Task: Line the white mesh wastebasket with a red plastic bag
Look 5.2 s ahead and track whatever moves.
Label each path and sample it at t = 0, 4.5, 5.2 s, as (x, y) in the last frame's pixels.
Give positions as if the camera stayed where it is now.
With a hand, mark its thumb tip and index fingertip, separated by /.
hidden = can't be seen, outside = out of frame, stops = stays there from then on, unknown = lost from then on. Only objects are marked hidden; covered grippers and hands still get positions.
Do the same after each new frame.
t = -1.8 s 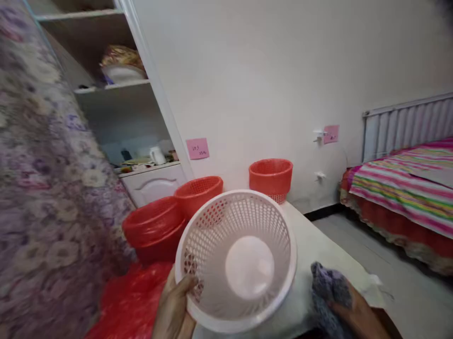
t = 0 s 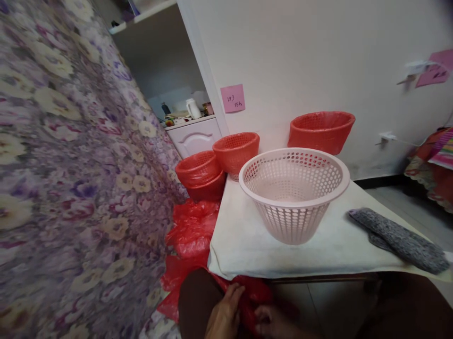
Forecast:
red plastic bag: (251, 298) (344, 172) (341, 159)
left hand: (230, 315)/(244, 289) (305, 174)/(313, 124) (276, 177)/(301, 126)
right hand: (256, 336)/(255, 323) (384, 239)/(366, 232) (414, 206)/(385, 199)

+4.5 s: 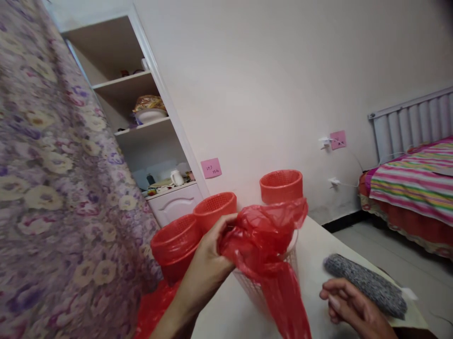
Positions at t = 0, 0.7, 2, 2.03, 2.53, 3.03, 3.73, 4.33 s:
red plastic bag: (268, 247) (270, 235) (279, 274) (279, 272) (265, 270) (259, 258) (263, 249) (264, 252)
left hand: (248, 251)/(247, 218) (237, 252)/(241, 220) (229, 280)/(208, 255) (229, 280)/(208, 255) (218, 272)/(217, 269) (218, 258)/(221, 260) (221, 244)/(221, 234) (216, 239)/(219, 236)
right hand: (329, 294)/(322, 290) (325, 260)/(316, 256) (325, 284)/(323, 253) (325, 285)/(325, 249) (301, 245)/(294, 236) (293, 235)/(287, 228) (295, 216)/(288, 209) (293, 220)/(292, 219)

